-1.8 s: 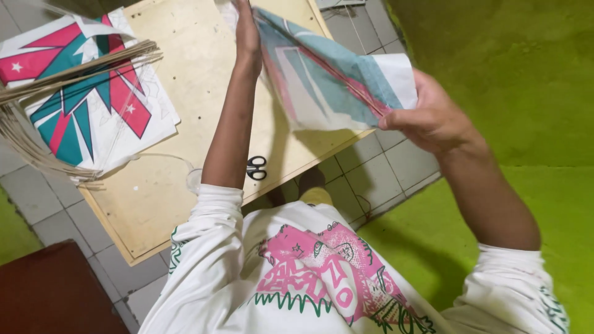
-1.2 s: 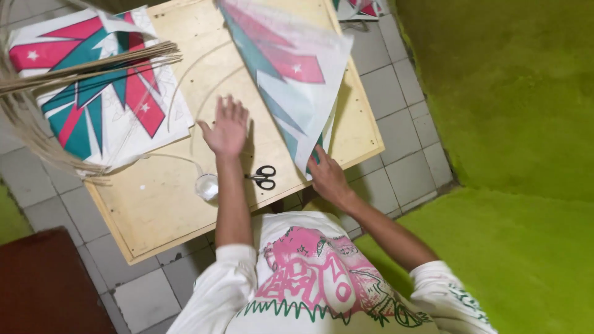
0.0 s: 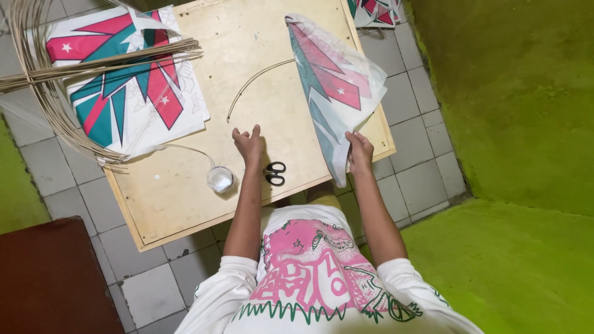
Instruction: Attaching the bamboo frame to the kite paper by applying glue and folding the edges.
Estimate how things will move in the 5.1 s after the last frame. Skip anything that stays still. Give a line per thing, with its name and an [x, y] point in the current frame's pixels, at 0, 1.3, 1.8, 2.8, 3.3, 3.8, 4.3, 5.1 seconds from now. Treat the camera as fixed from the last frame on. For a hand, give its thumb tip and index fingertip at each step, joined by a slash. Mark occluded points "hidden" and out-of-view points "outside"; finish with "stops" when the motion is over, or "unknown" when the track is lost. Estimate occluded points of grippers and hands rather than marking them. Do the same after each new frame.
pink and teal paper kite with bamboo frame: [329, 95] [303, 100] [311, 102] [318, 114] [304, 87] [301, 94] stops
left hand: [257, 126]/[235, 131] [234, 113]/[214, 107] [243, 115]/[231, 114] [251, 116]/[244, 104] [234, 78]/[222, 66] [321, 179]/[323, 156] [328, 208]/[326, 181] [343, 210]/[333, 187]
right hand: [344, 132]/[354, 131] [285, 161]/[283, 147] [340, 180]/[347, 180] [346, 197]/[349, 190] [328, 176]/[331, 172] [326, 183]/[338, 176] [325, 188]/[333, 178] [332, 161]/[309, 159]

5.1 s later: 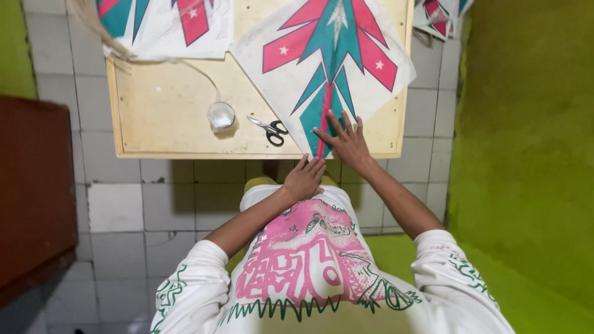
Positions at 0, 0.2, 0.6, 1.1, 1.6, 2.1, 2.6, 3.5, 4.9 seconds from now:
left hand: [326, 191]/[326, 167] [332, 185]/[325, 162] [332, 174]/[329, 170] [323, 159]/[320, 160] stops
right hand: [335, 141]/[314, 129] [333, 136]/[308, 136] [348, 140]/[318, 133] [347, 137]/[322, 136] [348, 135]/[322, 133] [340, 131]/[314, 130] [339, 136]/[312, 128] [352, 136]/[325, 122] [330, 162]/[319, 148]

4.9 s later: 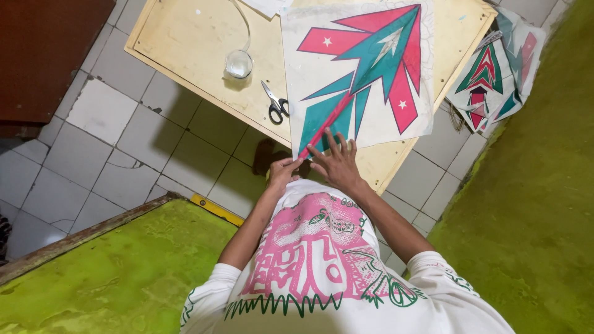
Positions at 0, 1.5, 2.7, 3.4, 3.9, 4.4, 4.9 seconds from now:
right hand: [310, 164]/[307, 146] [314, 137]/[313, 120] [304, 150]/[304, 140] [302, 160]/[301, 140] [317, 149]/[321, 129] [307, 156]/[309, 137] [311, 158]/[311, 134]

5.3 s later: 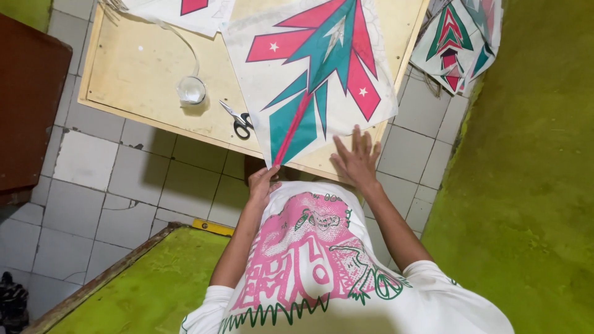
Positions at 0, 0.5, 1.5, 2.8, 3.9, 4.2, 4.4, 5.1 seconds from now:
pink and teal paper kite with bamboo frame: [313, 76] [312, 76] [319, 83] [310, 90] [303, 92] stops
left hand: [280, 165]/[276, 168] [279, 165]/[276, 168] [272, 165]/[270, 167] [249, 159]/[248, 165] [207, 118]/[182, 113] [288, 133]/[288, 125] [301, 141]/[293, 114] [305, 137]/[294, 112]
right hand: [333, 154]/[334, 138] [339, 149]/[343, 137] [366, 150]/[366, 142] [381, 144]/[387, 138] [331, 142]/[349, 123] [316, 126]/[335, 103] [293, 112]/[302, 88] [327, 86]/[357, 78]

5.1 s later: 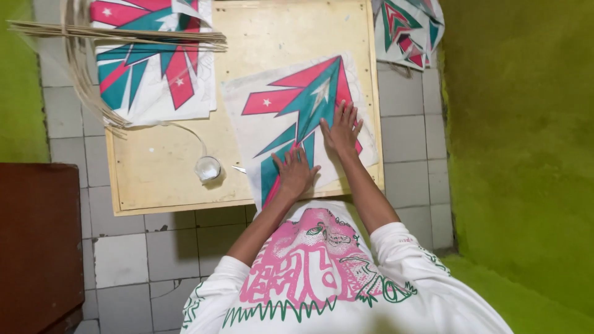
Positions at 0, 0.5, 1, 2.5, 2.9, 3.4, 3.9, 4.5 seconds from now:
left hand: [319, 167]/[300, 149] [324, 163]/[303, 150] [328, 143]/[312, 135] [381, 151]/[379, 128] [382, 151]/[379, 128] [378, 150]/[377, 127] [377, 152]/[379, 129] [371, 157]/[367, 143]
right hand: [321, 118]/[342, 101] [347, 144]/[366, 125] [364, 162]/[374, 136] [376, 169]/[383, 149] [372, 166]/[380, 149] [368, 165]/[375, 148] [364, 169]/[379, 150] [368, 175]/[377, 153]

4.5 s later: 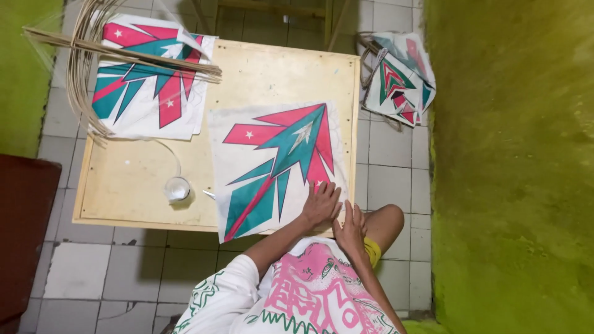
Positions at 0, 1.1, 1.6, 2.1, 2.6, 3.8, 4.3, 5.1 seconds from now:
left hand: [341, 203]/[339, 189] [341, 208]/[349, 195] [343, 212]/[352, 195] [343, 220]/[352, 203] [345, 224]/[354, 205] [342, 202]/[349, 187] [348, 202]/[356, 183] [346, 200]/[355, 184]
right hand: [335, 221]/[347, 201] [339, 219]/[351, 204] [342, 220]/[351, 206] [340, 224]/[349, 209] [345, 222]/[355, 207] [337, 204]/[351, 187] [333, 210]/[351, 193] [333, 214]/[353, 201]

